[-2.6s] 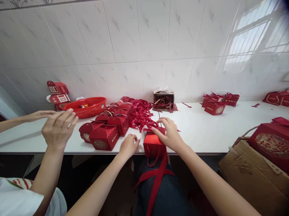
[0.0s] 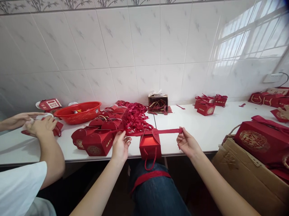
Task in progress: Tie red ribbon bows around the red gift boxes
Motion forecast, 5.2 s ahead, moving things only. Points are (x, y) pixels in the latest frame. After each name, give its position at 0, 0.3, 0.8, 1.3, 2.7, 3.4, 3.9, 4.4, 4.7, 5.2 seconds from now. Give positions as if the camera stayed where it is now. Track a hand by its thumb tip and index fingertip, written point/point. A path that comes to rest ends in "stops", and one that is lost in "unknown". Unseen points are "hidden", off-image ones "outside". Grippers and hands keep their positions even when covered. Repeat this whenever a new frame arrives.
red satin ribbon: (159, 132) (159, 130) (159, 120) (157, 115) (146, 113) (153, 137) (149, 134) (148, 135) (149, 138) (149, 138)
left hand: (126, 132)/(123, 133) (122, 118)/(119, 123) (131, 101)/(132, 103) (134, 98)/(137, 99) (142, 110)/(142, 102) (131, 137)/(130, 138) (142, 135)/(139, 137) (142, 135)/(139, 137) (139, 135)/(137, 140) (140, 144)/(139, 149)
right hand: (182, 128)/(181, 128) (184, 115)/(182, 115) (163, 100)/(162, 101) (158, 93)/(158, 94) (154, 113)/(147, 112) (173, 131)/(172, 129) (153, 135)/(154, 130) (152, 138)/(148, 133) (155, 134)/(154, 133) (163, 133)/(166, 138)

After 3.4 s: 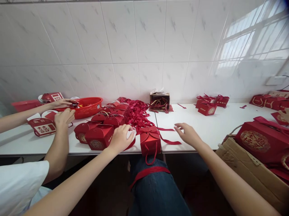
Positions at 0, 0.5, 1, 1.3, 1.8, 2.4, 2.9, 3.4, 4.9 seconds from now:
red gift box with cord handle: (150, 142) (151, 142) (151, 143) (150, 142) (150, 142) (153, 146) (155, 145) (155, 143) (209, 111)
red satin ribbon: (156, 133) (151, 130) (150, 131) (151, 134) (151, 134) (152, 134) (154, 132) (154, 132) (209, 104)
left hand: (133, 133)/(132, 133) (144, 131)/(140, 132) (144, 131)/(141, 133) (141, 131)/(138, 136) (142, 139)/(141, 144) (149, 135)/(154, 129) (150, 131)/(152, 132) (146, 129)/(144, 134) (111, 136)/(88, 131)
right hand: (175, 128)/(173, 127) (155, 131)/(155, 127) (154, 134)/(150, 130) (158, 130)/(156, 129) (165, 129)/(168, 135) (151, 136)/(152, 138) (158, 135)/(158, 135) (164, 133)/(166, 135) (171, 145)/(172, 140)

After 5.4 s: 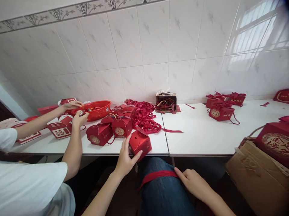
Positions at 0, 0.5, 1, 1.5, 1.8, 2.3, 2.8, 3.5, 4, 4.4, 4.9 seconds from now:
red gift box with cord handle: (140, 144) (156, 140) (158, 141) (157, 138) (157, 138) (157, 138) (157, 141) (157, 142) (158, 142) (156, 140) (156, 140)
red satin ribbon: (158, 175) (168, 170) (220, 160) (170, 160) (175, 154) (167, 149) (181, 153) (176, 149) (176, 147) (167, 139) (168, 128)
left hand: (139, 150)/(130, 134) (150, 143)/(148, 130) (154, 134)/(157, 131) (170, 164)/(169, 174) (155, 151)/(159, 158) (163, 149)/(165, 149) (154, 131)/(155, 131) (158, 130)/(159, 131) (159, 132)/(161, 130) (154, 122)/(155, 122) (150, 129)/(151, 126)
right hand: (175, 168)/(188, 184) (196, 160)/(193, 157) (207, 120)/(202, 123) (176, 161)/(176, 170) (188, 161)/(184, 161) (165, 149)/(166, 152) (168, 132)/(168, 136) (165, 133)/(167, 136) (164, 133)/(166, 136) (160, 126)/(162, 124) (191, 100)/(181, 107)

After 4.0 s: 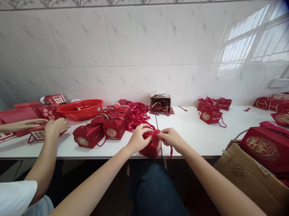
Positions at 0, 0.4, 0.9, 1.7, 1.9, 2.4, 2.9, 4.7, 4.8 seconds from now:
red gift box with cord handle: (152, 145) (150, 143) (150, 143) (153, 149) (154, 149) (155, 150) (156, 149) (150, 134) (150, 132)
red satin ribbon: (170, 150) (161, 142) (163, 133) (166, 150) (166, 150) (167, 151) (167, 152) (160, 131) (160, 129)
left hand: (153, 135)/(155, 132) (148, 125)/(149, 124) (144, 131)/(145, 128) (142, 132)/(142, 127) (142, 134)/(143, 129) (142, 134)/(145, 130) (142, 135)/(144, 134) (142, 123)/(143, 129) (143, 121)/(145, 127)
right hand: (158, 136)/(160, 139) (155, 129)/(156, 126) (187, 104)/(177, 110) (148, 132)/(151, 140) (147, 131)/(150, 138) (144, 132)/(150, 137) (147, 128)/(150, 126) (165, 128)/(164, 137) (163, 126)/(163, 134)

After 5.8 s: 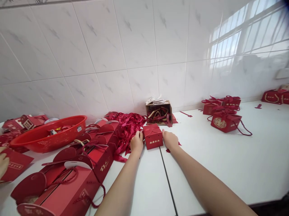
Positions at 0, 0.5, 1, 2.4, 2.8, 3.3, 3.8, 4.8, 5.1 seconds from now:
red gift box with cord handle: (153, 137) (155, 153) outside hidden hidden hidden hidden hidden hidden
red satin ribbon: (153, 130) (154, 138) (174, 162) (178, 158) (185, 146) (176, 145) (166, 133) (162, 172) (159, 168)
left hand: (141, 131)/(142, 135) (142, 145)/(141, 139) (133, 165)/(134, 157) (112, 148)/(108, 148) (129, 113)/(125, 111) (140, 93)/(142, 106) (164, 131)/(154, 126) (112, 181)/(111, 187) (144, 171)/(136, 173)
right hand: (163, 130)/(164, 137) (166, 142)/(166, 151) (189, 158)/(192, 167) (200, 138)/(198, 139) (194, 105)/(184, 107) (169, 97)/(169, 103) (162, 122)/(157, 129) (222, 164)/(222, 164) (182, 164)/(174, 157)

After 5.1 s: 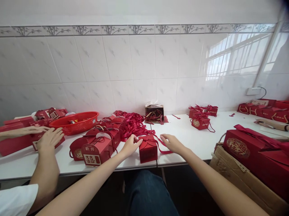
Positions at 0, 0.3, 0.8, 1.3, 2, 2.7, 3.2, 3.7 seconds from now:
red gift box with cord handle: (148, 149) (149, 150) (146, 153) (146, 159) (148, 158) (147, 156) (147, 157) (150, 154)
red satin ribbon: (149, 139) (149, 140) (148, 145) (147, 145) (149, 148) (149, 147) (150, 146) (151, 144)
left hand: (142, 139)/(137, 140) (143, 140)/(138, 144) (139, 154)/(135, 155) (145, 146)/(148, 144) (146, 149)/(150, 149) (140, 149)/(141, 150) (147, 142)/(146, 146) (144, 145)/(139, 145)
right hand: (161, 137)/(159, 136) (155, 139)/(155, 139) (161, 143)/(162, 149) (146, 146)/(149, 149) (152, 151)/(153, 151) (155, 147)/(154, 149) (156, 144)/(156, 146) (162, 143)/(161, 143)

